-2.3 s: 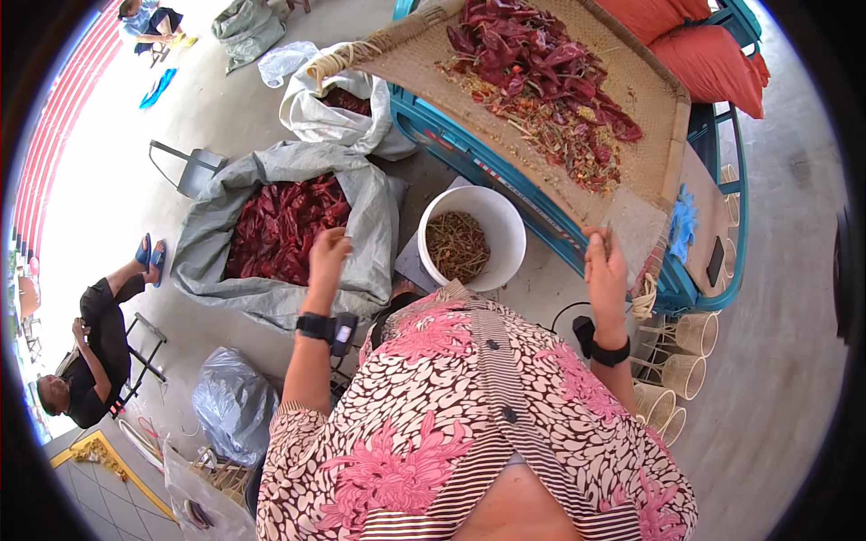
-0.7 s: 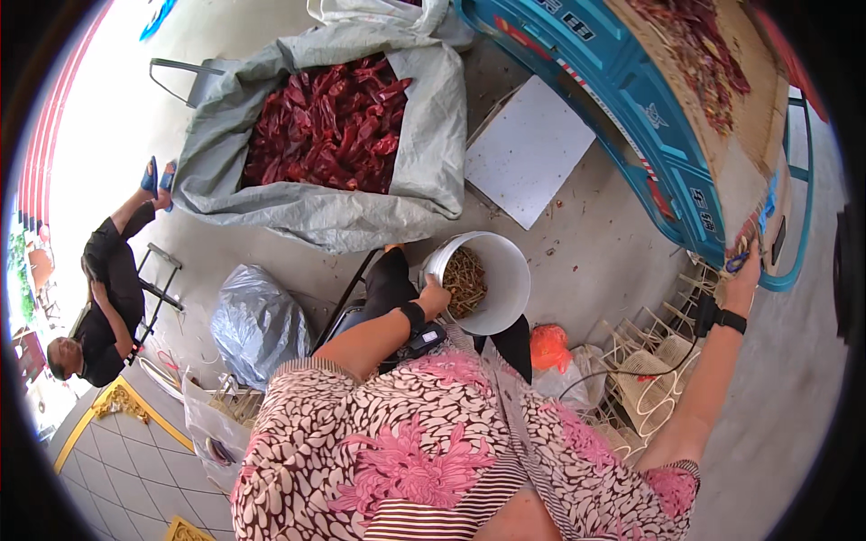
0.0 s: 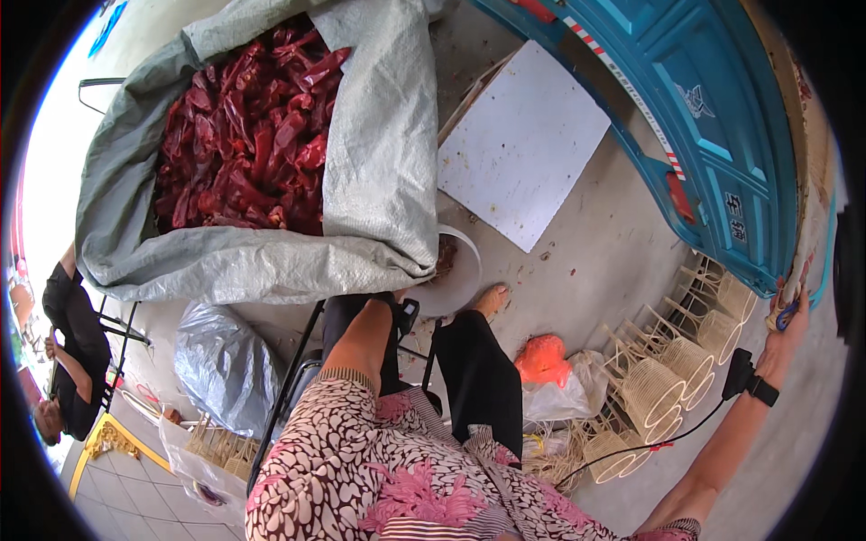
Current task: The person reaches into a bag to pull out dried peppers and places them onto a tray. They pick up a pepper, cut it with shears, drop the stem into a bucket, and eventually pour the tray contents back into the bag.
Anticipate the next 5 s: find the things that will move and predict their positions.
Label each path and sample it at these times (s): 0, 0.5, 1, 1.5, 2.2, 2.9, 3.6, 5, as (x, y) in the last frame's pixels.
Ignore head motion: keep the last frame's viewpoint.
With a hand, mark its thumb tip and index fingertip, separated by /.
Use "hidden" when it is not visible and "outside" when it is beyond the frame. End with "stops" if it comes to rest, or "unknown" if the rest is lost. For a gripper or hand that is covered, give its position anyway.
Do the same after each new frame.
woven bamboo tray of dried peppers: (809, 135) outside hidden (719, 19) (549, 230) (484, 192) (486, 207) (446, 196)
white plastic bucket of stems: (444, 270) (422, 256) stops
small blue-handled shears: (783, 315) (774, 291) (720, 315) (713, 316) (555, 458) (541, 390) (547, 390) (517, 348)
left hand: (404, 282)/(403, 278) (546, 240)/(549, 163) unknown
right hand: (800, 288)/(795, 275) (795, 257)/(784, 251) (766, 295)/(751, 278) (745, 297)/(735, 290) (596, 442)/(588, 432) (571, 375)/(570, 367) (569, 385)/(559, 369) (539, 362)/(542, 341)

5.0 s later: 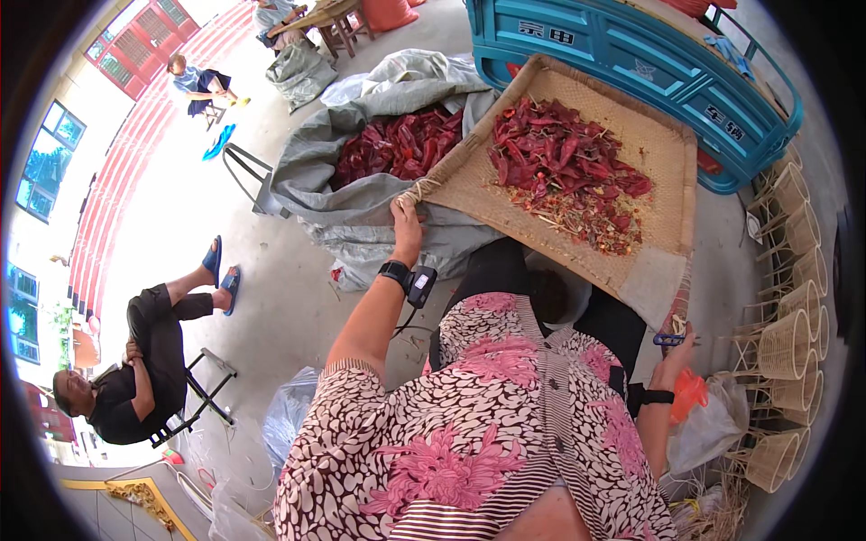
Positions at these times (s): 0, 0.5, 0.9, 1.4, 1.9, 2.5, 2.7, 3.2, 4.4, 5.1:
woven bamboo tray of dried peppers: (568, 183) (568, 179) (577, 183) (577, 188) (579, 185) (588, 172) stops
small blue-handled shears: (670, 338) (681, 320) (688, 331) (687, 327) (699, 329) (573, 313) (577, 318) (594, 256) (592, 263) (592, 286)
dried red pepper: hidden hidden hidden hidden hidden (495, 196) (507, 192) (567, 256) (575, 265) (572, 256)
left hand: (408, 197)/(405, 195) (404, 190)/(385, 181) (402, 215)/(403, 212) (385, 213)/(381, 206) (400, 199)/(396, 193) (507, 200)/(492, 196) (522, 205)/(508, 188) (575, 269)/(574, 249) (575, 271)/(578, 267) (581, 265)/(581, 268)
right hand: (694, 332)/(687, 319) (705, 300)/(694, 295) (704, 306)/(691, 304) (704, 304)/(692, 300) (717, 305)/(707, 300) (575, 324)/(580, 305) (580, 310)/(584, 297) (583, 253)/(582, 251) (583, 257)/(586, 271) (599, 243)/(603, 266)

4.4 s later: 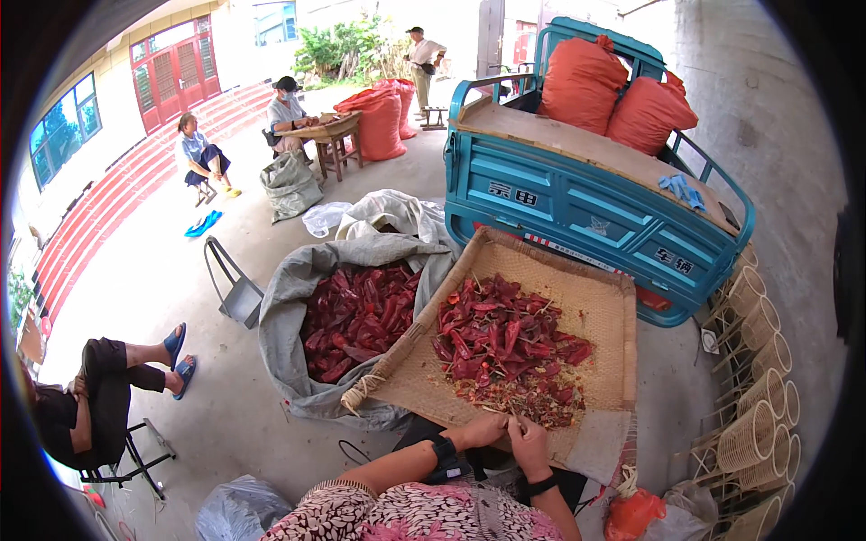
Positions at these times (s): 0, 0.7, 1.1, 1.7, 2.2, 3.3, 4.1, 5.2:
small blue-handled shears: (520, 425) (517, 445) (542, 443) (587, 423) (586, 427) stops
dried red pepper: (506, 425) (501, 419) (505, 431) (373, 342) hidden hidden hidden hidden
dried red pepper: hidden hidden hidden hidden (447, 355) (496, 402) (509, 422) (505, 441)
left hand: (506, 430)/(510, 426) (509, 427)/(509, 429) (517, 442)/(517, 444) (381, 350)/(381, 334) (437, 375)/(443, 366) (488, 417)/(495, 407) (505, 425)/(507, 417) (514, 447)/(511, 454)
right hand: (511, 420)/(514, 431) (528, 407)/(529, 426) (560, 406)/(551, 418) (578, 421)/(576, 423) (581, 432)/(593, 419) (503, 421)/(504, 429) (518, 421)/(507, 418) (537, 419)/(528, 444)

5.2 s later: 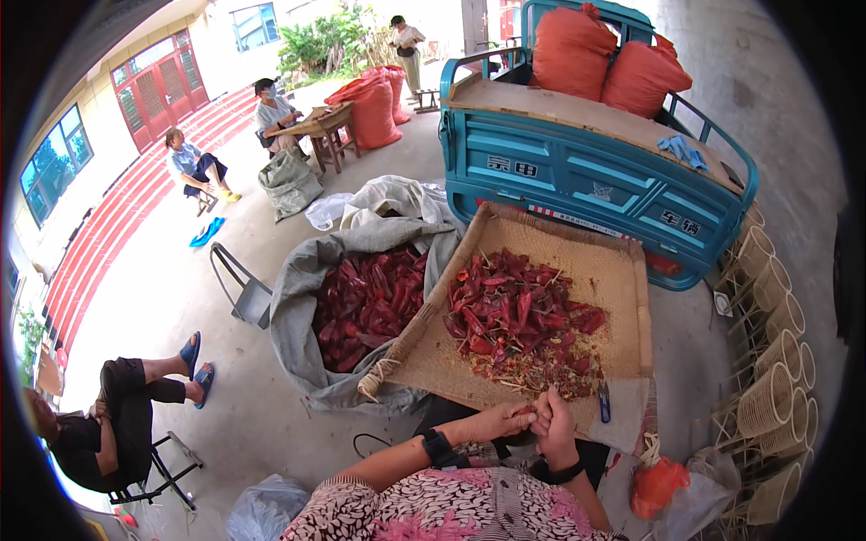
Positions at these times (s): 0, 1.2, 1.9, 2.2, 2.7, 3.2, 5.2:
dried red pepper: hidden hidden (478, 339) (478, 339) (472, 336) (498, 331) (516, 402)
left hand: (534, 417)/(533, 425) (516, 406)/(515, 399) (415, 321)/(404, 310) (425, 326)/(425, 323) (476, 352)/(477, 346) (493, 334)/(496, 334) (514, 408)/(517, 396)
right hand: (555, 387)/(549, 413) (522, 397)/(525, 407) (576, 390)/(581, 370) (566, 386)/(569, 367) (530, 407)/(531, 393) (530, 399)/(528, 388) (519, 395)/(526, 399)

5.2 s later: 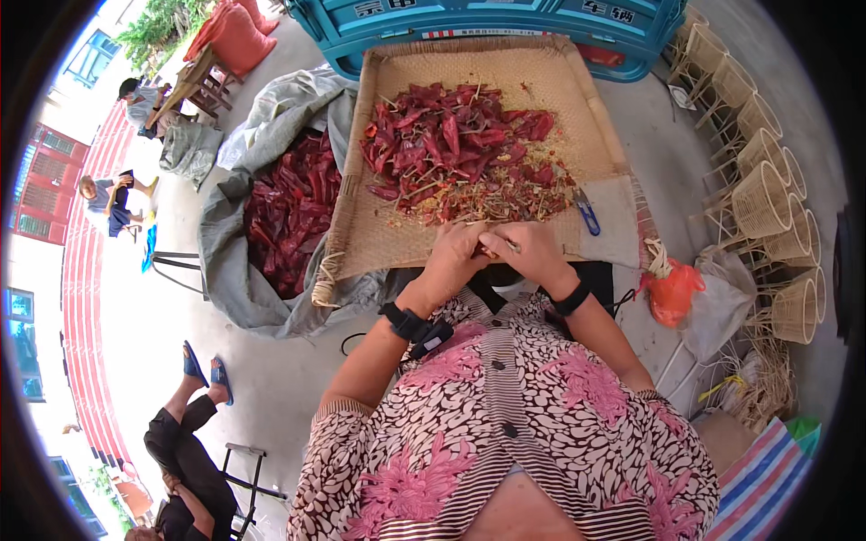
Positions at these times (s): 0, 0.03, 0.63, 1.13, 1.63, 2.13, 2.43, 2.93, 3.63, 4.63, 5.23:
dried red pepper: (483, 249) (483, 249) (484, 257) (481, 265) (331, 244) hidden hidden hidden hidden hidden hidden
dried red pepper: (384, 192) (384, 192) (384, 192) (384, 192) (384, 192) (384, 192) (384, 192) (378, 189) (491, 237) (491, 240) hidden
left hand: (486, 254)/(483, 240) (489, 257)/(486, 243) (502, 269)/(502, 275) (501, 275)/(505, 274) (338, 257)/(326, 230) (336, 251)/(316, 236) (339, 251)/(330, 229) (384, 212)/(387, 191) (487, 244)/(480, 234) (499, 249)/(502, 238) (343, 244)/(313, 225)
right hand: (483, 239)/(495, 240) (483, 241)/(495, 242) (511, 222)/(506, 258) (543, 195)/(538, 229) (567, 202)/(562, 212) (547, 211)/(544, 210) (549, 215)/(542, 211) (544, 216)/(534, 210) (484, 244)/(503, 248) (543, 193)/(536, 228) (544, 181)/(543, 170)

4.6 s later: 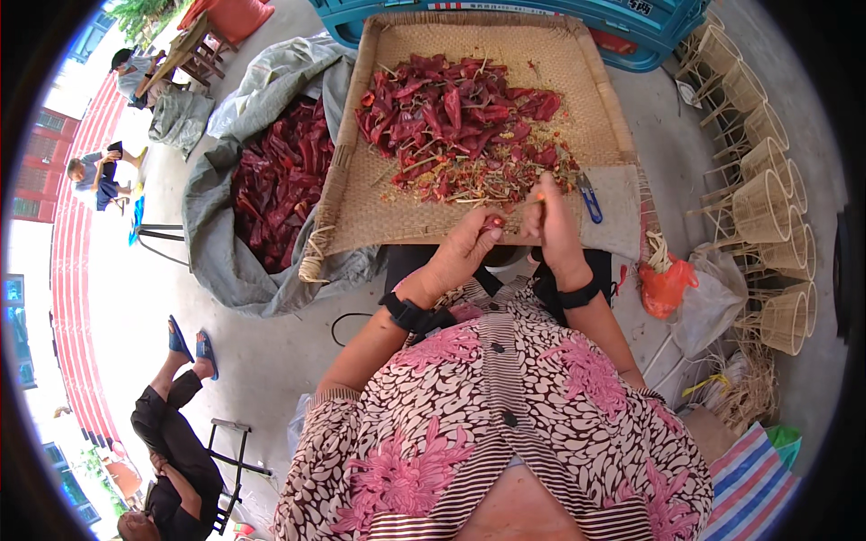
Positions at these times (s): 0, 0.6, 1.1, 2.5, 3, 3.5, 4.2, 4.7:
small blue-handled shears: (590, 199) hidden hidden (572, 174) (580, 181) (491, 212) (485, 223) (474, 217)
dried red pepper: (547, 157) (544, 159) (554, 152) (460, 193) (459, 199) (460, 199) (459, 210) (452, 205)
left hand: (497, 231)/(501, 220) (333, 217)/(302, 197) (352, 221)/(321, 193) (464, 197)/(476, 189) (453, 196)/(463, 189) (456, 199)/(464, 199) (458, 210)/(463, 209) (456, 208)/(460, 209)
right hand: (547, 177)/(537, 212) (547, 164)/(547, 152) (547, 146)/(549, 144) (569, 185)/(582, 166) (578, 193)/(594, 180) (490, 223)/(493, 194) (485, 232)/(489, 202) (477, 227)/(478, 204)

